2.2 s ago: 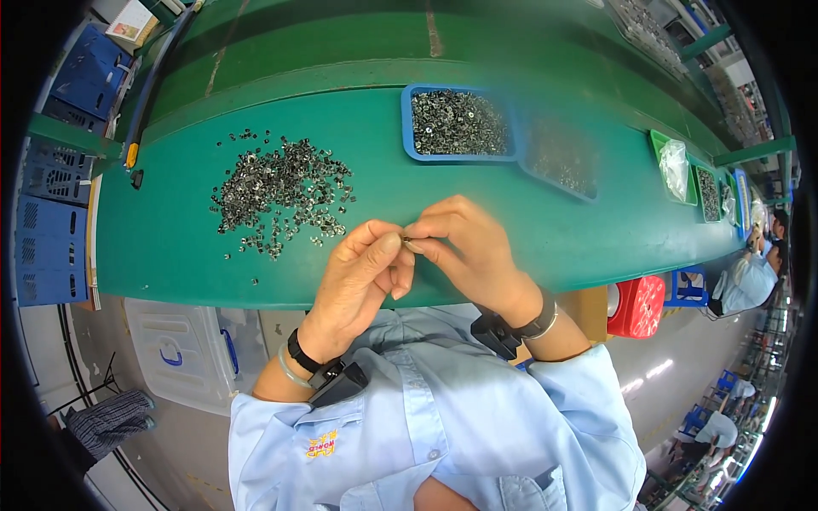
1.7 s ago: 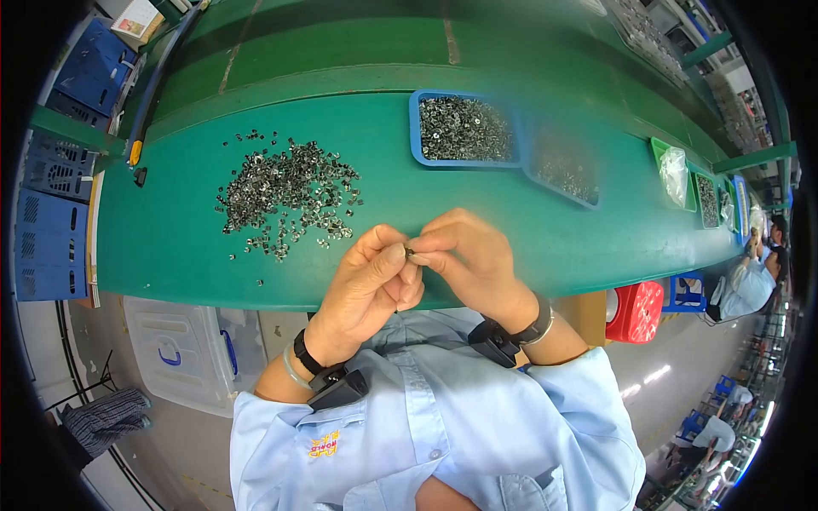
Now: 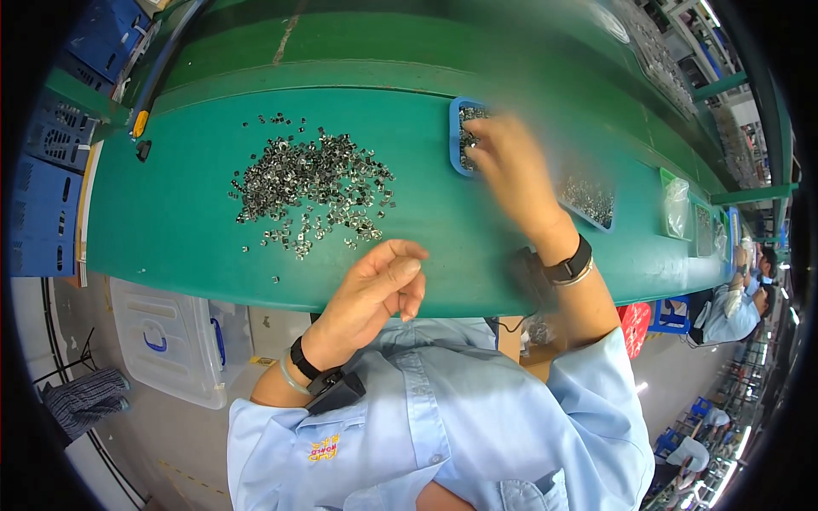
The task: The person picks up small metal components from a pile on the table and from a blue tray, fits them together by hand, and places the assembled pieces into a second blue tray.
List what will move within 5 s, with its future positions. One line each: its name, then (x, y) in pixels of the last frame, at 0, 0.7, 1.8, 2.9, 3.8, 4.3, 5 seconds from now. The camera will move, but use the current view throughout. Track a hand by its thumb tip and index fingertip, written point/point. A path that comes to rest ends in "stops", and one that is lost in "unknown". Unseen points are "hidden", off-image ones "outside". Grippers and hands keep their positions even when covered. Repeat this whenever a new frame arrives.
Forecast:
small dark metal component: hidden (409, 245) (446, 254) (445, 256) (448, 260) (443, 244) hidden
left hand: (407, 257)/(423, 254) (396, 243)/(406, 243) (436, 248)/(440, 258) (435, 247)/(440, 256) (436, 255)/(442, 263) (428, 250)/(442, 252) (374, 240)/(388, 220)
right hand: (465, 161)/(465, 148) (422, 252)/(420, 239) (447, 263)/(455, 248) (450, 263)/(454, 253) (451, 267)/(457, 258) (457, 248)/(460, 235) (409, 206)/(405, 193)

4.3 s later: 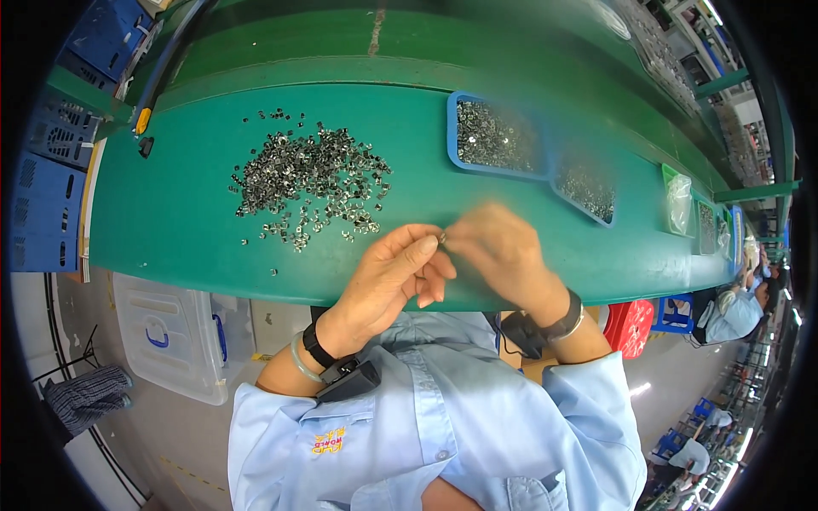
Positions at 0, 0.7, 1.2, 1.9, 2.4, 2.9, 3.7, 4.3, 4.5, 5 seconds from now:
small dark metal component: hidden (391, 193) (425, 229) (427, 225) (421, 220) (419, 217) (422, 220) (434, 232) (440, 234) (445, 236)
left hand: (426, 242)/(441, 245) (373, 232)/(388, 212) (413, 224)/(420, 231) (417, 222)/(423, 226) (415, 226)/(419, 222) (403, 221)/(406, 213) (415, 228)/(419, 219) (421, 229)/(431, 232) (425, 229)/(436, 234) (433, 232)/(438, 238)
right hand: (457, 240)/(459, 227) (409, 199)/(405, 186) (436, 238)/(435, 224) (442, 235)/(442, 220) (428, 229)/(431, 220) (426, 222)/(426, 217) (430, 233)/(433, 217) (438, 242)/(443, 227) (444, 244)/(450, 230) (447, 249)/(452, 234)

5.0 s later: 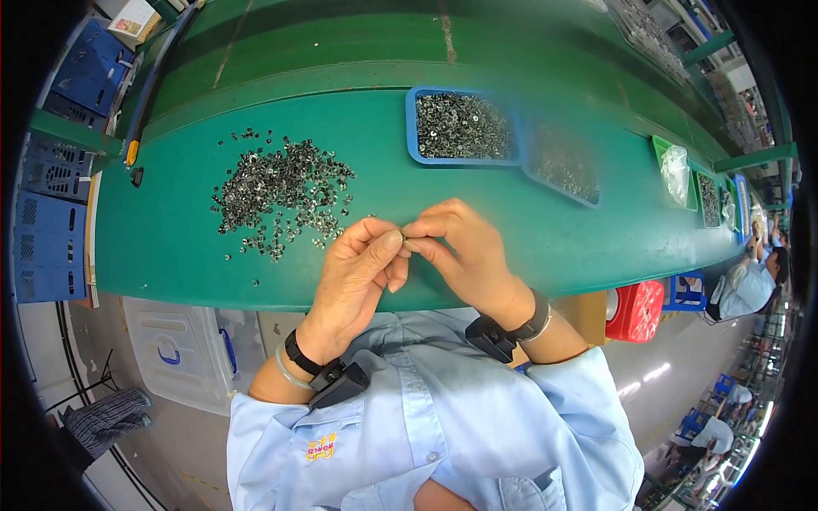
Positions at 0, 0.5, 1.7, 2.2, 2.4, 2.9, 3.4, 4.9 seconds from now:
small dark metal component: (404, 235) (405, 244) (407, 254) (411, 248) (413, 243) hidden hidden hidden
small dark metal component: hidden hidden hidden hidden hidden hidden (356, 201) (373, 223)
left hand: (390, 233)/(398, 238) (391, 236)/(396, 246) (390, 240)/(398, 252) (391, 230)/(405, 251) (397, 231)/(409, 249) (369, 246)/(382, 243) (338, 241)/(352, 224) (358, 211)/(376, 226)
right hand: (410, 248)/(410, 233) (410, 253)/(414, 241) (411, 257)/(415, 249) (415, 254)/(420, 243) (414, 251)/(418, 240) (453, 139)/(453, 128) (369, 202)/(365, 190) (385, 231)/(385, 215)

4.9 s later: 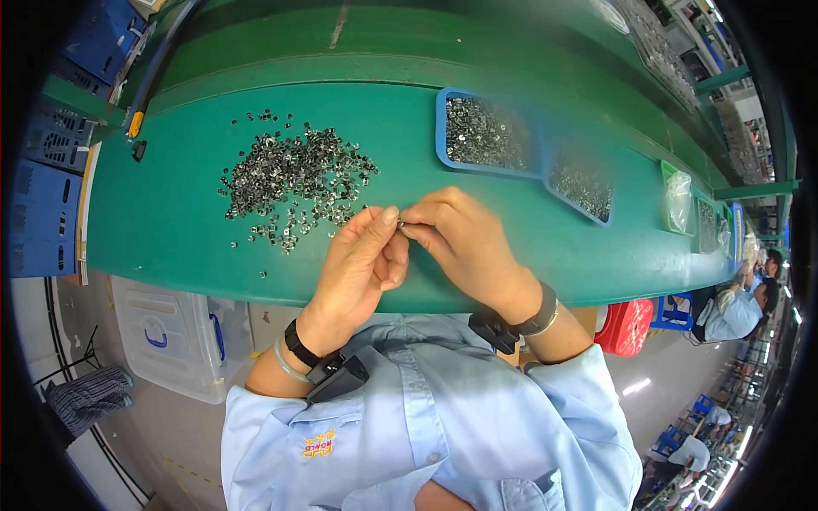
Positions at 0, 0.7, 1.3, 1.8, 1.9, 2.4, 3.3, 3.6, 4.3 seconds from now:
small dark metal component: (400, 224) (428, 234) (434, 240) (439, 246) (441, 248) (441, 248) (440, 243) (443, 252) (438, 258)
left hand: (386, 210)/(402, 227) (414, 230)/(426, 236) (423, 236)/(435, 241) (425, 237)/(432, 247) (426, 238)/(433, 247) (427, 240)/(432, 249) (425, 231)/(434, 243) (425, 242)/(435, 250) (425, 246)/(427, 253)
right hand: (411, 232)/(413, 216) (431, 246)/(436, 229) (440, 248)/(447, 236) (438, 256)/(447, 244) (438, 255)/(448, 243) (438, 254)/(447, 243) (440, 252)/(447, 240) (444, 258)/(453, 247) (440, 264)/(445, 254)

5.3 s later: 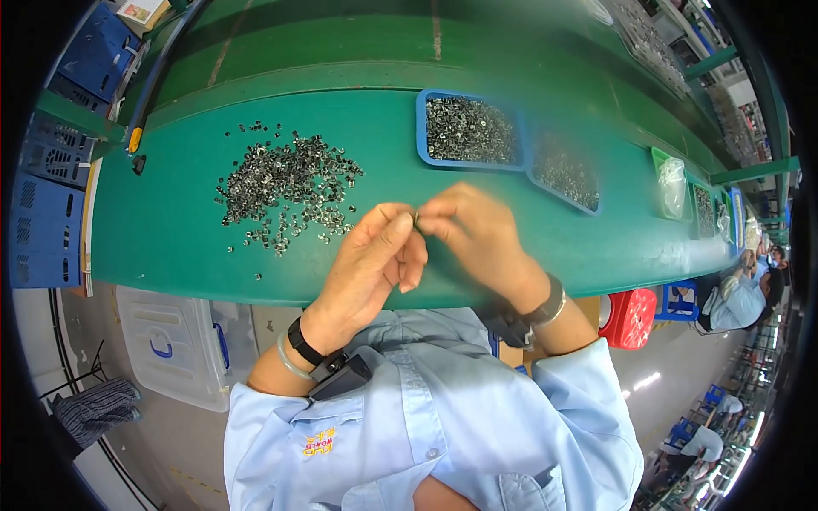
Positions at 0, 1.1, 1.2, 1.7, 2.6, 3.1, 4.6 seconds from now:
small dark metal component: hidden (413, 231) (414, 231) (409, 236) (415, 232) (416, 229) (414, 250)
left hand: (400, 218)/(414, 224) (400, 229)/(413, 233) (401, 229)/(413, 233) (397, 230)/(408, 236) (401, 226)/(410, 233) (402, 225)/(409, 232) (398, 237)/(408, 250)
right hand: (425, 222)/(428, 210) (427, 241)/(406, 201) (426, 243)/(404, 203) (421, 245)/(417, 221) (420, 240)/(426, 226) (420, 239)/(425, 227) (416, 256)/(420, 247)

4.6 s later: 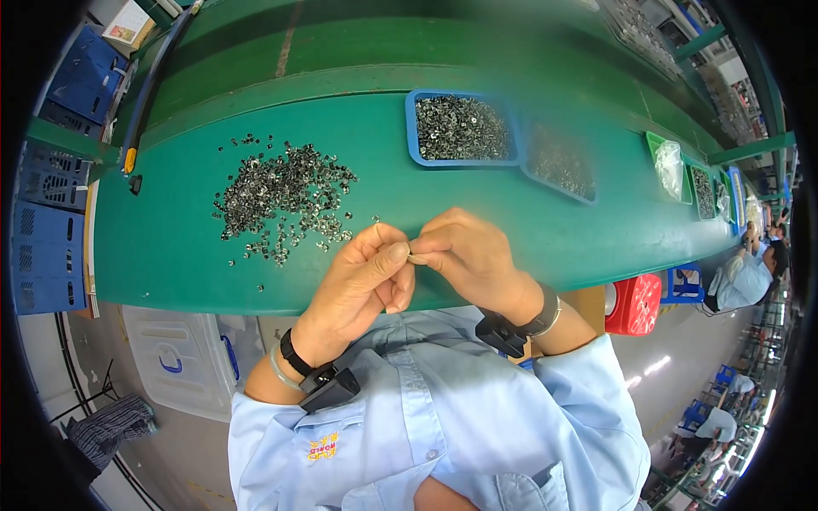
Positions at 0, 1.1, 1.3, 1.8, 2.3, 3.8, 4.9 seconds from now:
small dark metal component: (374, 218) (374, 218) (374, 222) (397, 238) (422, 241) (403, 243) (407, 242)
right hand: (414, 259)/(417, 250) (423, 174)/(417, 157) (390, 226)/(382, 211) (407, 246)/(403, 236) (430, 249)/(427, 237) (408, 251)/(408, 238) (416, 246)/(415, 236)

